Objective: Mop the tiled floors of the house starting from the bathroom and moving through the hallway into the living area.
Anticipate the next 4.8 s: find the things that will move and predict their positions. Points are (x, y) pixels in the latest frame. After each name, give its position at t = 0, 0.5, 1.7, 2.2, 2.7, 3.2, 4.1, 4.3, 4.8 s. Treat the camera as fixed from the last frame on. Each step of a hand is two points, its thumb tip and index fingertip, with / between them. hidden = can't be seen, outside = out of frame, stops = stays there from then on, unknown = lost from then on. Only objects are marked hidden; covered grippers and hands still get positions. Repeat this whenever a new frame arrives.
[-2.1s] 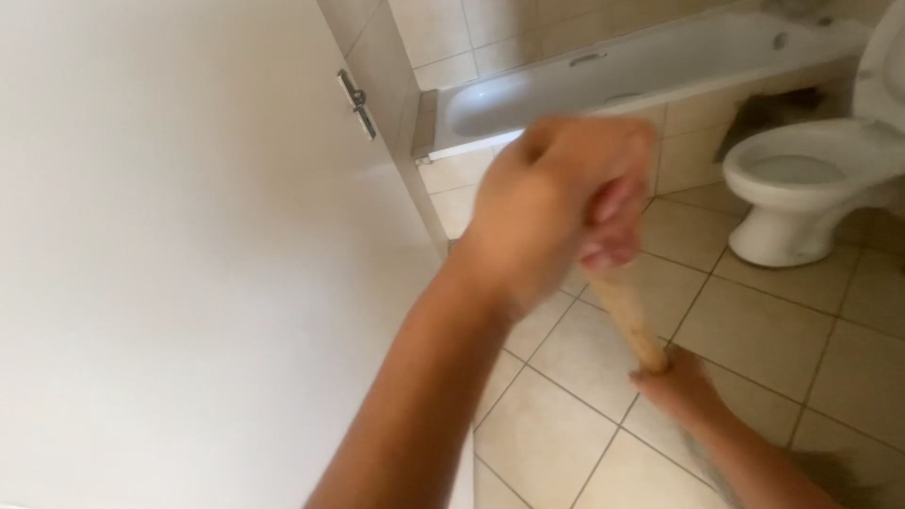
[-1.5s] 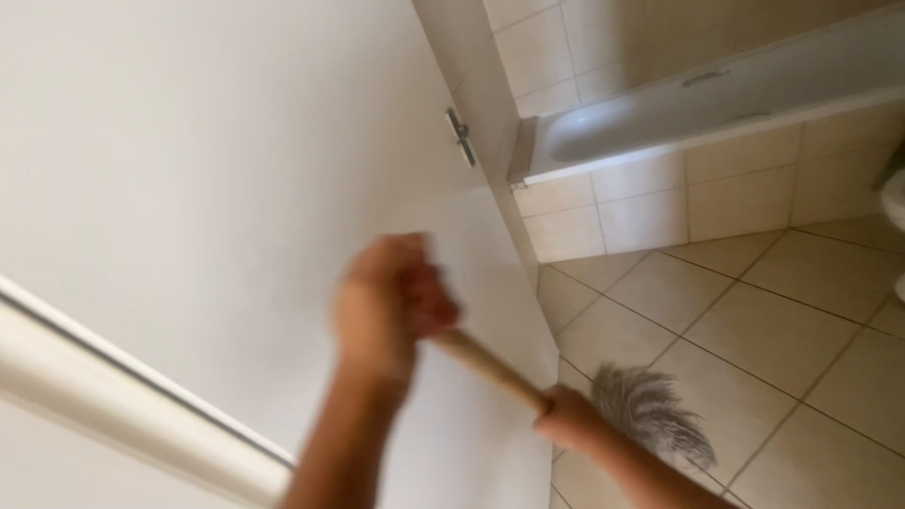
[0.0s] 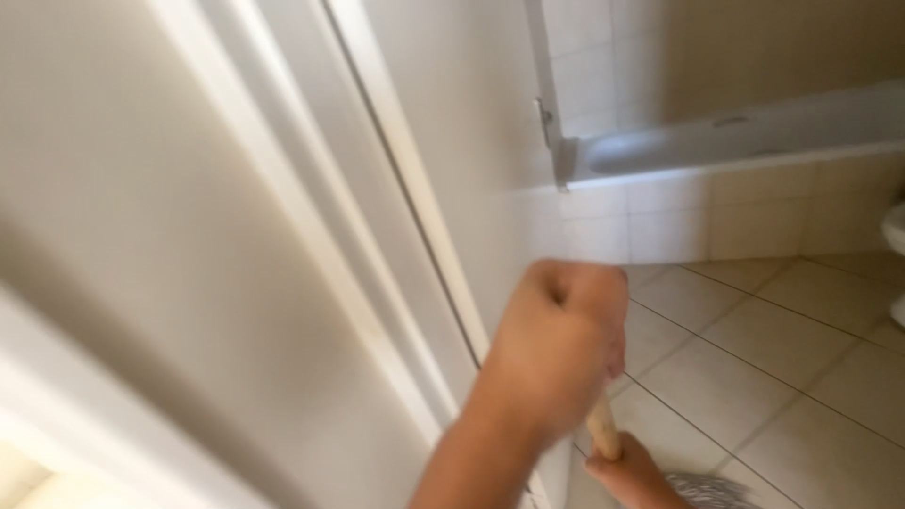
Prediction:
string mop with wooden handle: (608, 445) outside outside outside outside outside outside outside outside
left hand: (611, 284)/(596, 340) (350, 320)/(344, 361) (526, 341)/(457, 425) (320, 277)/(302, 354) (613, 414)/(614, 478) (851, 444)/outside (893, 460)/outside outside unknown
right hand: (591, 472)/(602, 474) outside outside unknown

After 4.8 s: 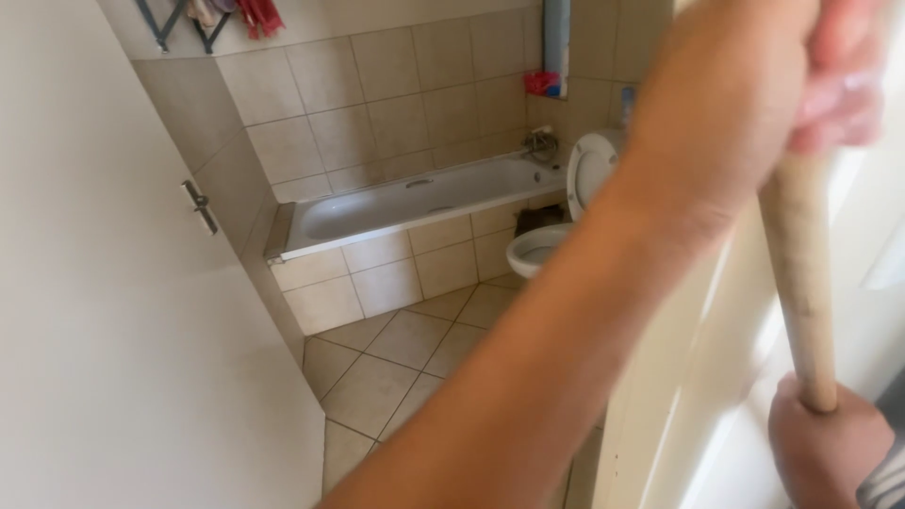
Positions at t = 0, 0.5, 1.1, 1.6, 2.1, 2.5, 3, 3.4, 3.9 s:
string mop with wooden handle: (819, 396) outside outside (809, 424) outside (835, 507) (711, 470) outside outside
left hand: outside/(798, 97) (642, 432)/(666, 460) (666, 445)/(699, 462) (847, 154)/(784, 291) (750, 153)/(709, 349) (819, 465)/(799, 497) (640, 370)/(610, 409) (430, 225)/(388, 288) (285, 367)/(275, 441)
right hand: (779, 387)/(784, 408) (718, 505)/(727, 494) (722, 507)/outside (786, 416)/(803, 427) (887, 367)/(883, 367) outside/(800, 481) (685, 499)/(702, 455) outside/(567, 489) outside

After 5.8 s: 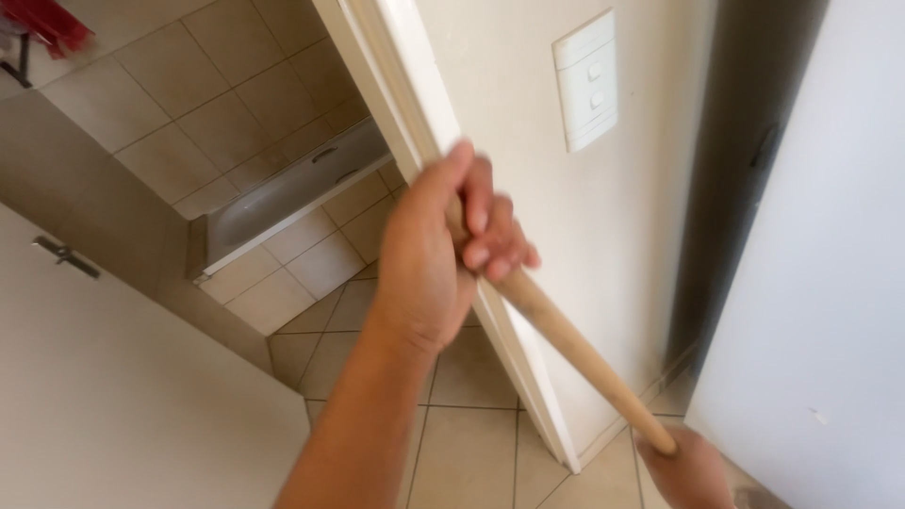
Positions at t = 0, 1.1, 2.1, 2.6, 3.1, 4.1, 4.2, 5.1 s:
string mop with wooden handle: (659, 440) outside outside (523, 480) outside outside hidden outside
left hand: (460, 152)/(465, 234) (366, 351)/(391, 428) (223, 451)/(243, 499) (193, 484)/outside outside unknown
right hand: (639, 440)/(649, 446) (664, 503)/(676, 502) (568, 501)/(573, 490) (542, 463)/(547, 451) outside/(607, 501) outside outside outside

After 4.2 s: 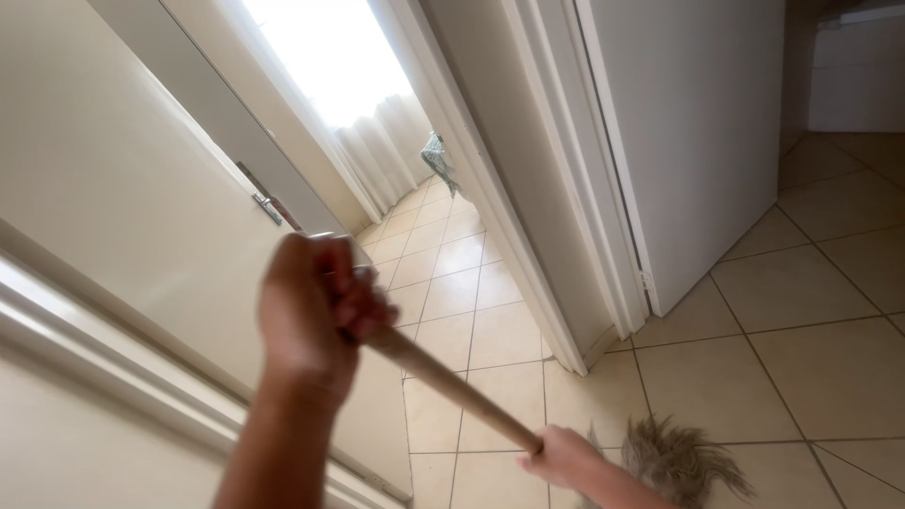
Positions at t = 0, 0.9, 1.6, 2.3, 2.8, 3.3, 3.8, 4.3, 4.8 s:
string mop with wooden handle: (529, 443) outside (394, 435) (364, 500) outside outside outside outside outside
left hand: (320, 244)/(329, 289) (450, 314)/(442, 362) (348, 435)/(349, 479) (132, 385)/(132, 404) outside outside outside outside outside
right hand: (521, 462)/(533, 468) outside (404, 457)/(431, 428) (405, 504)/(412, 496) outside outside/(542, 485) outside outside outside

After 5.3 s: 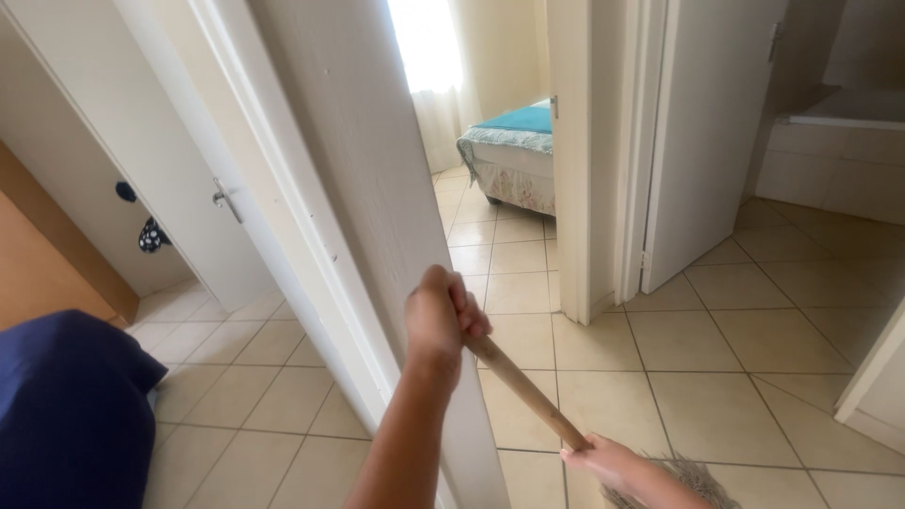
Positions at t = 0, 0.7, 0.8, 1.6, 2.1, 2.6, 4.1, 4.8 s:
string mop with wooden handle: (577, 443) (578, 402) (556, 383) (549, 437) (602, 421) (602, 433) outside outside
left hand: (445, 281)/(448, 305) (695, 296)/(688, 338) (693, 290)/(686, 335) (426, 278)/(436, 312) (528, 296)/(528, 329) (498, 234)/(495, 257) outside outside
right hand: (560, 453)/(572, 451) (549, 390)/(554, 379) (533, 392)/(536, 383) (530, 459)/(549, 471) (586, 430)/(597, 447) (571, 440)/(580, 445) outside (829, 468)/(828, 461)

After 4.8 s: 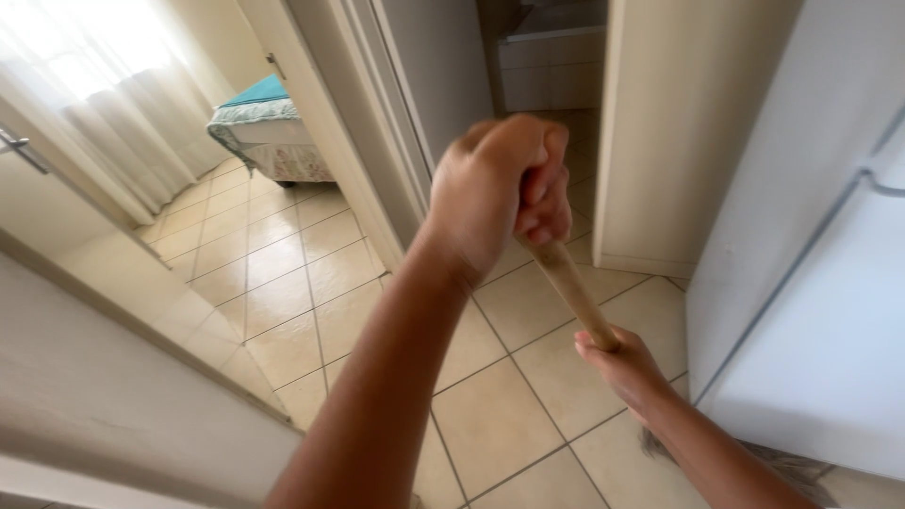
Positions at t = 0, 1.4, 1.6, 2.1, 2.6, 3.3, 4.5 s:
string mop with wooden handle: (605, 339) (469, 451) (500, 494) outside outside outside (556, 456)
left hand: (531, 149)/(523, 188) (209, 273)/(211, 304) (231, 325)/(223, 354) (263, 399)/(254, 426) (463, 459)/(482, 493) outside (585, 367)/(605, 436)
right hand: (576, 345)/(577, 337) (457, 457)/(472, 457) (480, 486)/(493, 476) outside outside outside (463, 445)/(455, 434)

